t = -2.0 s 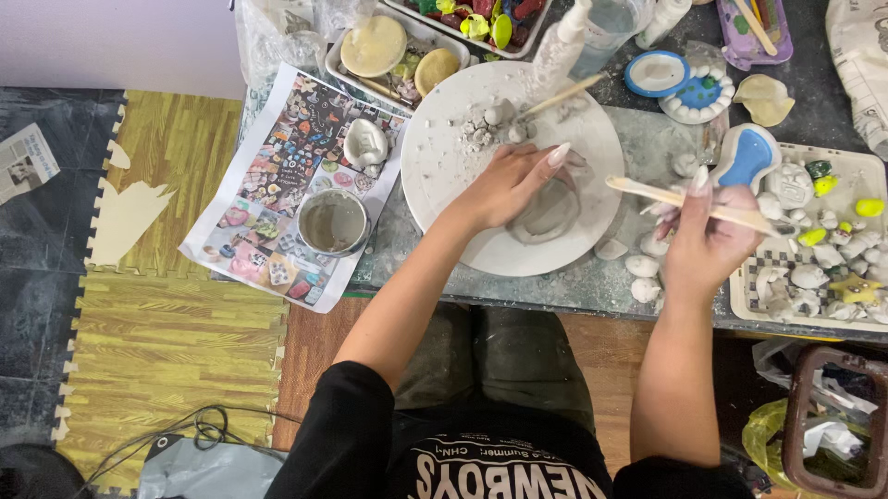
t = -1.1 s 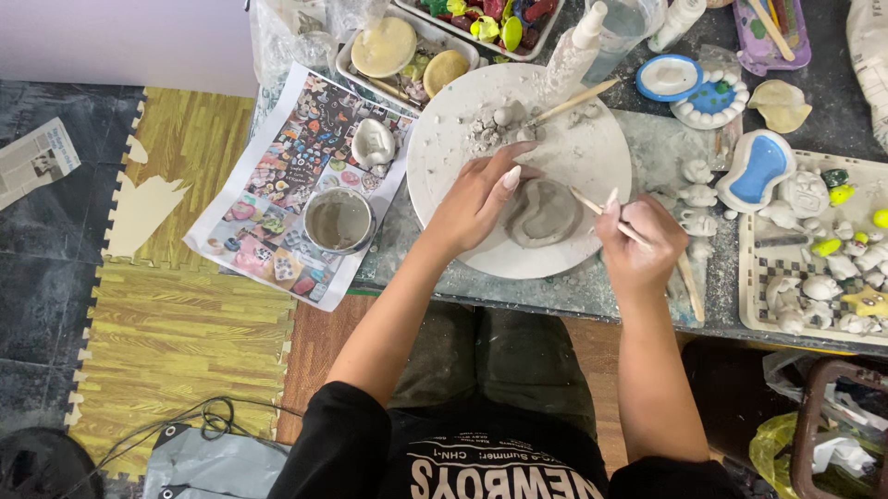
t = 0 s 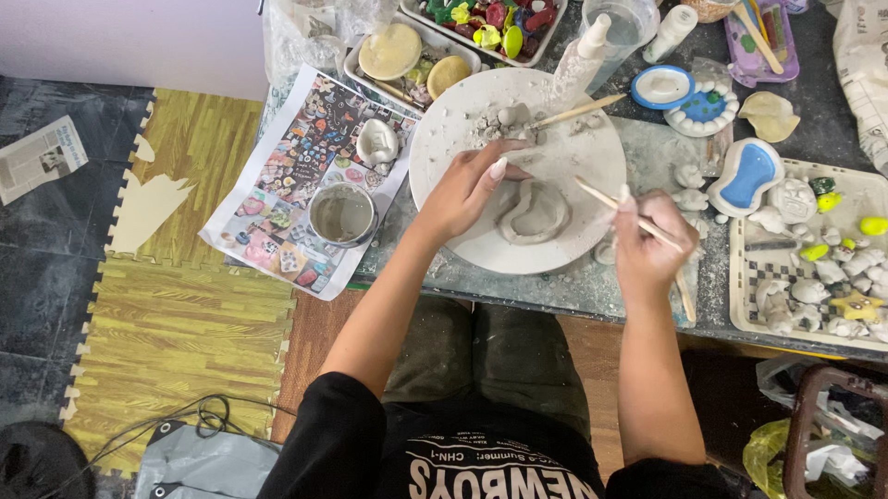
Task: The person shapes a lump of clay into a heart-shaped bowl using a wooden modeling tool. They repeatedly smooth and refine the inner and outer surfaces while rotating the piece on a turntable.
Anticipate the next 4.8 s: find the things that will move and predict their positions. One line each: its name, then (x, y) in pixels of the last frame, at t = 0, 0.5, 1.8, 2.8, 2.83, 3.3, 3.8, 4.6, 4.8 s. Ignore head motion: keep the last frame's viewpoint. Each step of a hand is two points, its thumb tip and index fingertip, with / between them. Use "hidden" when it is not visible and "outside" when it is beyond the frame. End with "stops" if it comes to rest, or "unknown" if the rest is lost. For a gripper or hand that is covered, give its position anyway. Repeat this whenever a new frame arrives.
wooden modeling tool with flat ends: (631, 215) (591, 205) (636, 246) (554, 250) (547, 250) (545, 260) (548, 261) (523, 216) (497, 210)
heart-shaped gray clay bowl: (534, 213) (531, 213) (516, 216) (494, 209) (493, 209) (492, 207) (492, 207) (476, 205) (474, 205)
left hand: (503, 165)/(524, 142) (500, 160)/(516, 129) (495, 165)/(520, 155) (486, 246)/(459, 169) (486, 247)/(460, 168) (484, 250)/(460, 167) (484, 249)/(460, 167) (450, 244)/(429, 197) (454, 246)/(430, 197)
right hand: (627, 190)/(621, 214) (586, 190)/(599, 214) (642, 225)/(621, 233) (547, 250)/(550, 244) (539, 250)/(543, 244) (534, 262)/(533, 256) (550, 267)/(551, 258) (519, 213)/(517, 217) (495, 208)/(493, 202)

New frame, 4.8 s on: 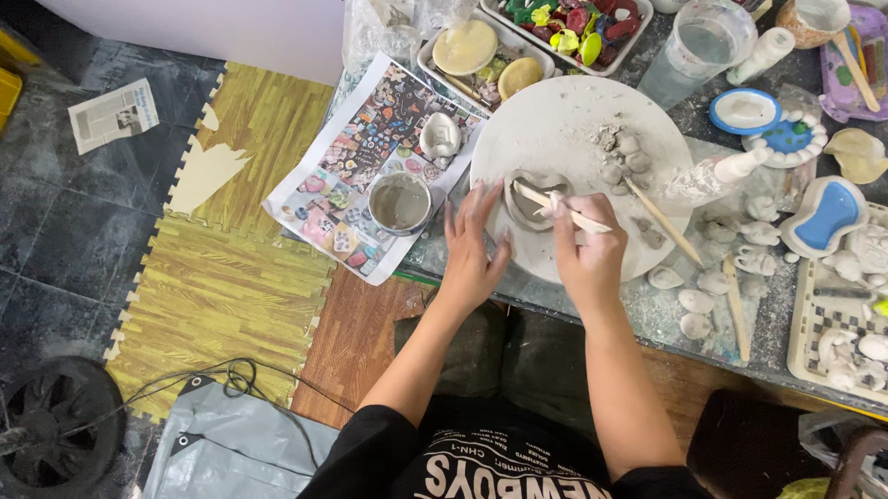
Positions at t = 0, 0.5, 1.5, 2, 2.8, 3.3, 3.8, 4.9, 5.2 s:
wooden modeling tool with flat ends: (561, 208) (592, 223) (548, 202) (549, 198) (552, 200) (596, 191) (579, 213) (581, 227) (564, 237)
left hand: (505, 239)/(491, 187) (506, 241)/(487, 189) (512, 239)/(470, 188) (515, 240)/(470, 188) (520, 240)/(468, 188) (520, 245)/(496, 189) (519, 247)/(498, 188) (524, 248)/(500, 192) (527, 247)/(499, 192)
right hand: (560, 205)/(558, 199) (587, 222)/(584, 217) (547, 214)/(548, 202) (550, 200)/(547, 193) (553, 211)/(553, 199) (601, 188)/(601, 185) (579, 204)/(572, 213) (582, 223)/(581, 217) (560, 235)/(558, 231)

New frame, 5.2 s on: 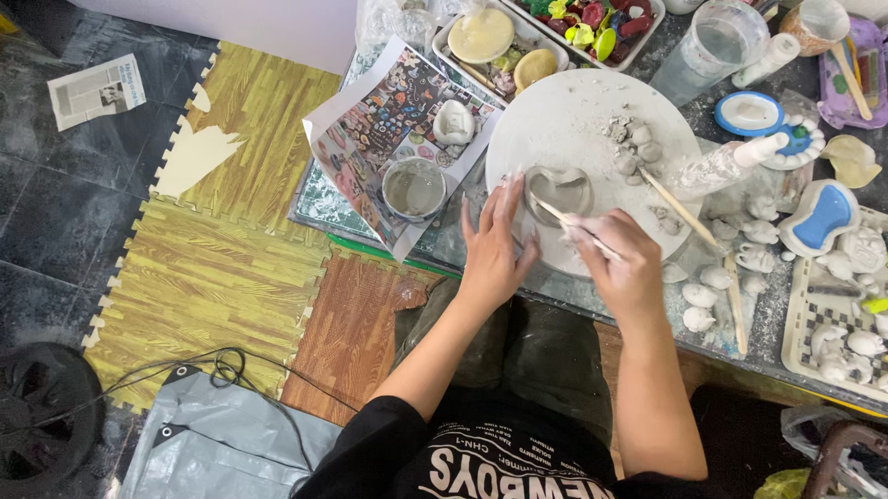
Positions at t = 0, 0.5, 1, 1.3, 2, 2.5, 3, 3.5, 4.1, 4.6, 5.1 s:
wooden modeling tool with flat ends: (576, 229) (618, 199) (596, 182) (599, 187) (600, 181) (607, 203) (622, 216) (627, 219) (684, 235) (603, 239) (601, 243)
left hand: (535, 239)/(511, 183) (533, 234)/(495, 181) (533, 232)/(492, 175) (533, 233)/(493, 173) (531, 233)/(500, 173) (533, 232)/(515, 146) (533, 224)/(517, 135) (530, 223)/(510, 132) (561, 241)/(514, 156) (565, 239)/(551, 137) (569, 241)/(550, 138)
right hand: (572, 227)/(569, 223) (621, 202)/(620, 191) (601, 177)/(590, 182) (602, 182)/(594, 183) (609, 180)/(599, 181) (610, 194)/(602, 199) (631, 200)/(619, 214) (637, 206)/(626, 218) (705, 235)/(690, 239) (593, 238)/(602, 239) (600, 244)/(607, 236)

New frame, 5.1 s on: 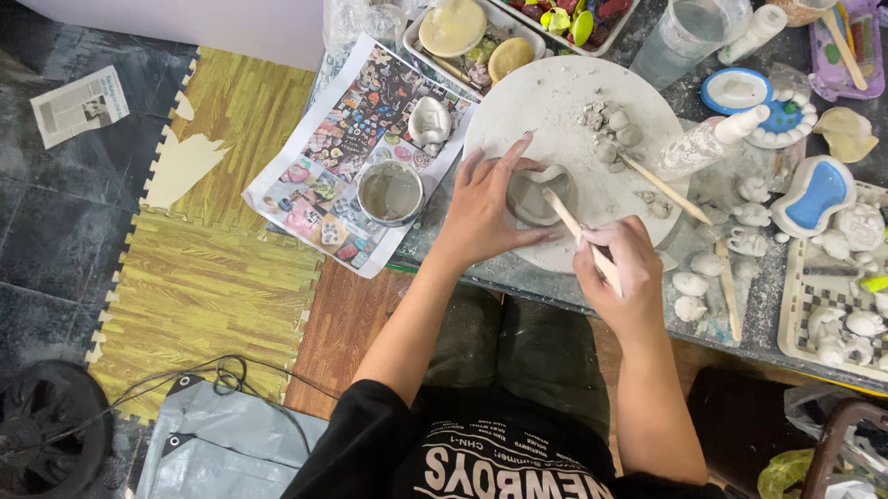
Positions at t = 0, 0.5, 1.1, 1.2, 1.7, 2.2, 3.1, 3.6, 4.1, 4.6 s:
wooden modeling tool with flat ends: (583, 240) (600, 230) (577, 236) (582, 241) (594, 237) (599, 225) (593, 229) (601, 215) (602, 221) (622, 239)
heart-shaped gray clay bowl: (540, 195) (539, 195) (550, 200) (551, 200) (551, 201) (552, 201) (552, 200) (553, 202) (555, 204) (565, 206)
left hand: (552, 238)/(526, 135) (552, 239)/(525, 137) (565, 238)/(527, 147) (568, 239)/(528, 148) (565, 242)/(526, 150) (569, 240)/(523, 150) (574, 238)/(525, 151) (570, 240)/(525, 151) (572, 244)/(527, 160) (586, 263)/(538, 183)
right hand: (582, 241)/(588, 233) (600, 226)/(608, 232) (571, 230)/(587, 251) (580, 234)/(591, 256) (594, 226)/(605, 250) (601, 216)/(607, 240) (586, 222)/(600, 233) (595, 216)/(609, 222) (597, 220)/(613, 225) (617, 227)/(632, 237)

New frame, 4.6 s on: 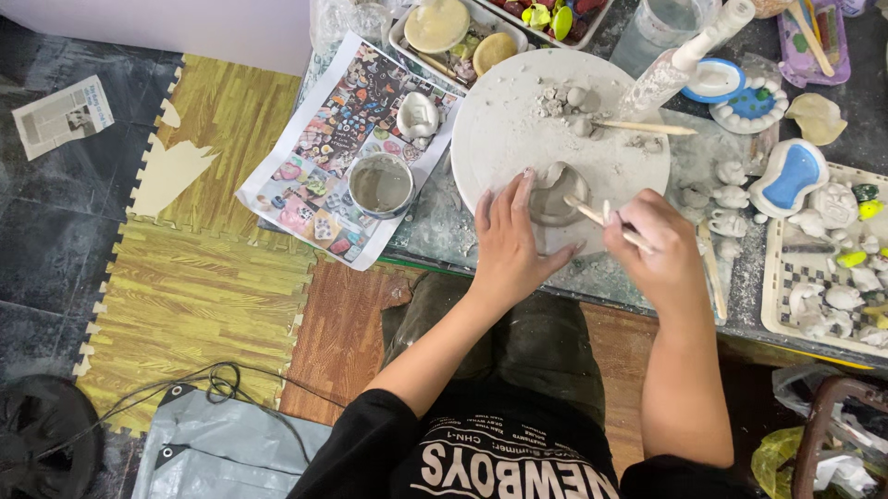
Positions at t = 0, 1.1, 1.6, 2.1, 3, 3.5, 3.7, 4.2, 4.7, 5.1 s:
wooden modeling tool with flat ends: (609, 225) (619, 228) (618, 228) (675, 178) (605, 162) (601, 125) (587, 143) (586, 134) (584, 142) (622, 139)
heart-shaped gray clay bowl: (554, 194) (563, 191) (562, 194) (554, 194) (552, 191) (549, 190) (548, 190) (548, 189) (547, 189) (531, 189)
left hand: (576, 250)/(527, 172) (572, 165)/(581, 137) (573, 164)/(581, 138) (571, 169)/(571, 120) (563, 234)/(537, 133) (559, 232)/(536, 133) (559, 232)/(536, 133) (559, 232)/(536, 132) (557, 231)/(536, 132) (519, 225)/(497, 135)
right hand: (604, 213)/(619, 222) (614, 221)/(628, 220) (617, 219)/(631, 226) (687, 167)/(678, 176) (608, 153)/(601, 159) (597, 122)/(596, 133) (577, 142)/(582, 149) (574, 133)/(583, 138) (575, 135)/(579, 143) (633, 118)/(625, 131)

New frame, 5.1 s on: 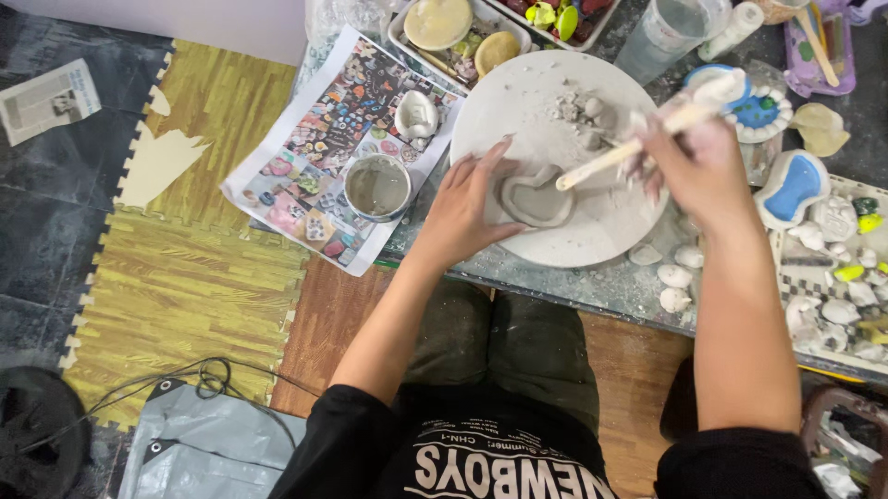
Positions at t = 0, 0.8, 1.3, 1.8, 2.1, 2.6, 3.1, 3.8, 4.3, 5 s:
wooden modeling tool with flat ends: (631, 147) (563, 235) (566, 230) (620, 230) (589, 220) (574, 225) (578, 242) (623, 216) (569, 228) (563, 217)
left hand: (523, 231)/(504, 140) (521, 236)/(491, 159) (522, 236)/(491, 160) (522, 235)/(493, 160) (522, 236)/(493, 164) (523, 235)/(492, 162) (523, 235)/(492, 162) (516, 230)/(490, 154) (471, 185)/(478, 148) (473, 191)/(476, 149)
right hand: (644, 126)/(635, 138) (561, 230)/(567, 226) (562, 229)/(569, 228) (627, 230)/(634, 233) (591, 207)/(594, 229) (571, 218)/(583, 244) (568, 234)/(583, 252) (621, 212)/(620, 212) (572, 222)/(577, 230) (569, 200)/(569, 222)

